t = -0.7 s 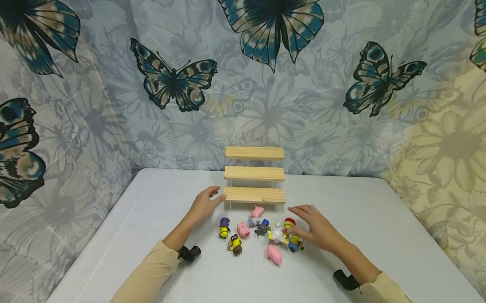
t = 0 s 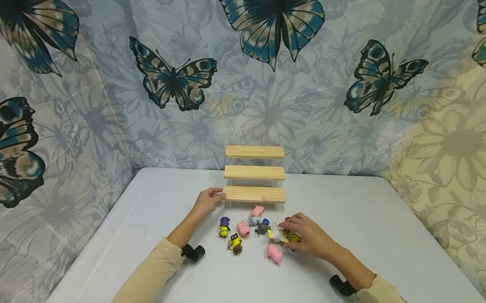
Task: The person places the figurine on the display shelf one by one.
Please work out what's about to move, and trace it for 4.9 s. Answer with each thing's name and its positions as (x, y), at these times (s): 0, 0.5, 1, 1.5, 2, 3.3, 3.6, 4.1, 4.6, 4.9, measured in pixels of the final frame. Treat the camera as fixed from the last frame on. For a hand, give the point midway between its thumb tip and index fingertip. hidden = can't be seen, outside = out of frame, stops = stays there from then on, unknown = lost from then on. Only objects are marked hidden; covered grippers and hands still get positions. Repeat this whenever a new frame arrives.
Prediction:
white and yellow Pikachu figurine: (276, 233) (276, 233) (277, 232) (277, 228) (275, 216) (261, 187) (256, 185) (246, 182) (236, 184) (231, 184)
right hand: (288, 237) (288, 241) (290, 240) (289, 232) (290, 215) (274, 182) (268, 180) (258, 177) (247, 177) (243, 178)

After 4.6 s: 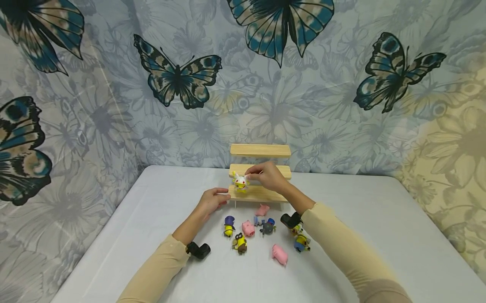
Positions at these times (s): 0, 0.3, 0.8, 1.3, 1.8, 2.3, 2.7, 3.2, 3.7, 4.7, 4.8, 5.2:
right hand: (252, 177) (248, 178) (246, 178) (248, 177) (256, 171) (268, 176) (283, 196) (303, 222) (313, 240) (307, 249) (308, 250) (307, 246)

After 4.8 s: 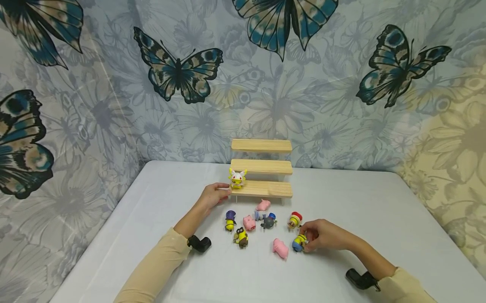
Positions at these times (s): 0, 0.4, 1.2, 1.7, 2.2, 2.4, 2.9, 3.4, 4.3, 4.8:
yellow minion figurine with blue overalls: (300, 242) (299, 239) (301, 242) (300, 244) (300, 233) (301, 228) (297, 217) (294, 202) (280, 186) (273, 177)
right hand: (309, 245) (308, 241) (308, 242) (309, 245) (309, 235) (309, 230) (307, 218) (301, 203) (287, 188) (280, 179)

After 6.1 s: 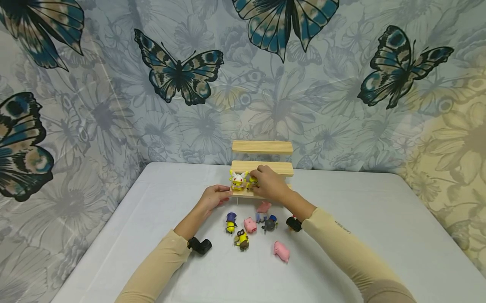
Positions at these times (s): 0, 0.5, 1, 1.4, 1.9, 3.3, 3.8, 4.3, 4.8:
right hand: (258, 183) (257, 182) (269, 177) (284, 195) (294, 210) (300, 229) (300, 228) (302, 224) (304, 221)

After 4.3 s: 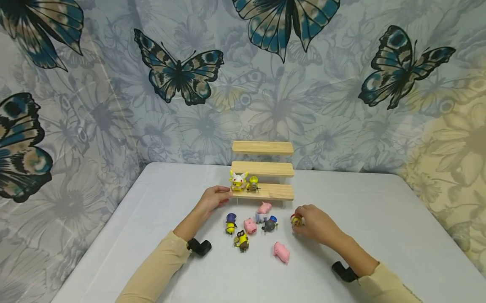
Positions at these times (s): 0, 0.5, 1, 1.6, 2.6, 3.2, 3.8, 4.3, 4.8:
yellow and red minion figurine: (297, 221) (299, 218) (300, 215) (299, 210) (294, 196) (289, 190) (279, 183) (273, 184) (269, 185)
right hand: (302, 225) (304, 222) (307, 216) (307, 208) (300, 192) (295, 187) (284, 180) (278, 180) (273, 181)

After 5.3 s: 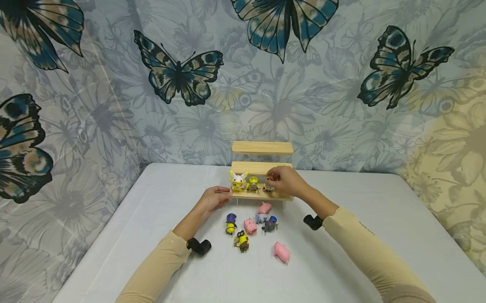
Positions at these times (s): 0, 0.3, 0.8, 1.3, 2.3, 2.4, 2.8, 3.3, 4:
right hand: (273, 180) (277, 178) (287, 180) (286, 202) (286, 257) (287, 258) (290, 248) (292, 243) (287, 247)

